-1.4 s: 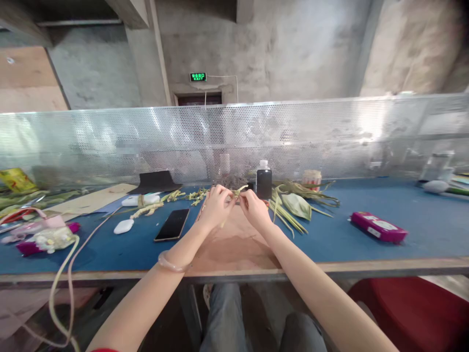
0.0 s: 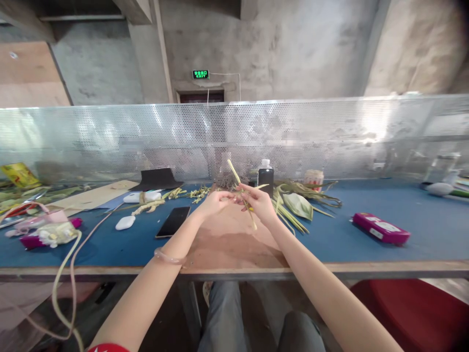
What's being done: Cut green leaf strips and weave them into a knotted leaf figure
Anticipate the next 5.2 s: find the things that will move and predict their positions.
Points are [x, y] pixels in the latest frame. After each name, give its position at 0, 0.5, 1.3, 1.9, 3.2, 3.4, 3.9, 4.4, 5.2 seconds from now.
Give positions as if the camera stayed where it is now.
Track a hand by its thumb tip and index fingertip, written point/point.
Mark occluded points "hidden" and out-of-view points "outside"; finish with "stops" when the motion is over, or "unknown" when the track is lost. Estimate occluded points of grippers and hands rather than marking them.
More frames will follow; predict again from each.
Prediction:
right hand: [242, 195]/[238, 184] [242, 195]/[239, 185] [239, 208]/[234, 183] [232, 205]/[233, 186] [237, 199]/[244, 179] [238, 200]/[246, 177] [235, 203]/[244, 179] [241, 197]/[246, 176] [240, 199]/[237, 201]

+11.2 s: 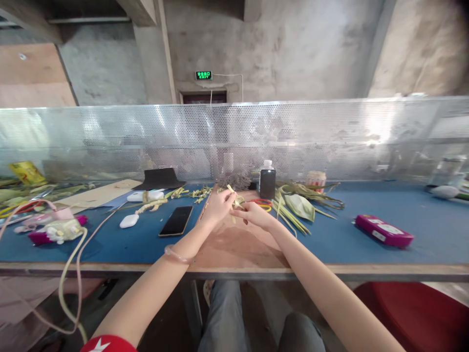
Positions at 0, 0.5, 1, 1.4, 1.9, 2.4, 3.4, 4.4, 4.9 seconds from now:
left hand: [235, 194]/[236, 200] [234, 193]/[233, 201] [234, 195]/[233, 191] [229, 189]/[230, 195] [224, 187]/[224, 192] [235, 190]/[238, 198] [231, 191]/[231, 194] unknown
right hand: [230, 213]/[238, 218] [234, 217]/[241, 218] [236, 219]/[243, 217] [238, 220]/[244, 217] [234, 218]/[238, 221] [234, 216]/[235, 217] [235, 222]/[241, 221] [236, 203]/[235, 207] [237, 204]/[235, 207]

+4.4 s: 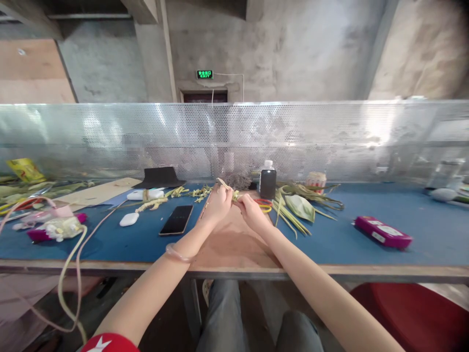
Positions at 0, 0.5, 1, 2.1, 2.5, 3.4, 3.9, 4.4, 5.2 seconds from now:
right hand: [237, 203]/[236, 206] [238, 203]/[236, 207] [237, 205]/[236, 204] [242, 201]/[235, 195] [239, 200]/[237, 202] [245, 200]/[242, 200] [240, 202]/[237, 195] stops

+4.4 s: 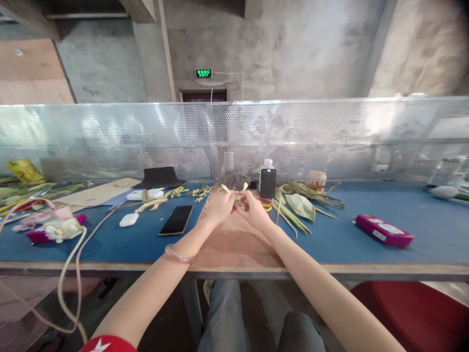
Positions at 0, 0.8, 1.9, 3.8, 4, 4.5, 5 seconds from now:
right hand: [237, 206]/[236, 196] [237, 207]/[234, 195] [247, 193]/[246, 195] [240, 199]/[237, 199] [240, 197]/[239, 200] [245, 194]/[243, 196] [244, 199]/[246, 181]

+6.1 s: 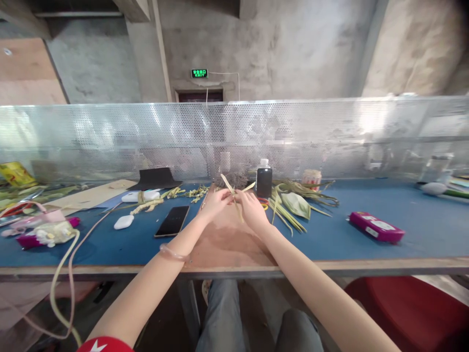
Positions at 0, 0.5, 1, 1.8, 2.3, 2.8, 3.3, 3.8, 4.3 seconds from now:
knotted green leaf strip figure: [235, 195] [233, 198] [232, 199] [235, 197] [238, 196] [237, 204] [240, 211] stops
left hand: [237, 197]/[240, 193] [238, 198]/[238, 200] [237, 200]/[238, 201] [238, 202]/[238, 207] [241, 199]/[244, 204] [235, 201]/[240, 206] [234, 210]/[233, 212] [235, 214]/[235, 219] [235, 211]/[237, 211]
right hand: [242, 203]/[236, 191] [239, 205]/[242, 203] [244, 202]/[241, 202] [234, 192]/[233, 196] [233, 188]/[236, 194] [241, 200]/[237, 202] [248, 213]/[246, 219] [249, 215]/[241, 214] [249, 213]/[244, 217]

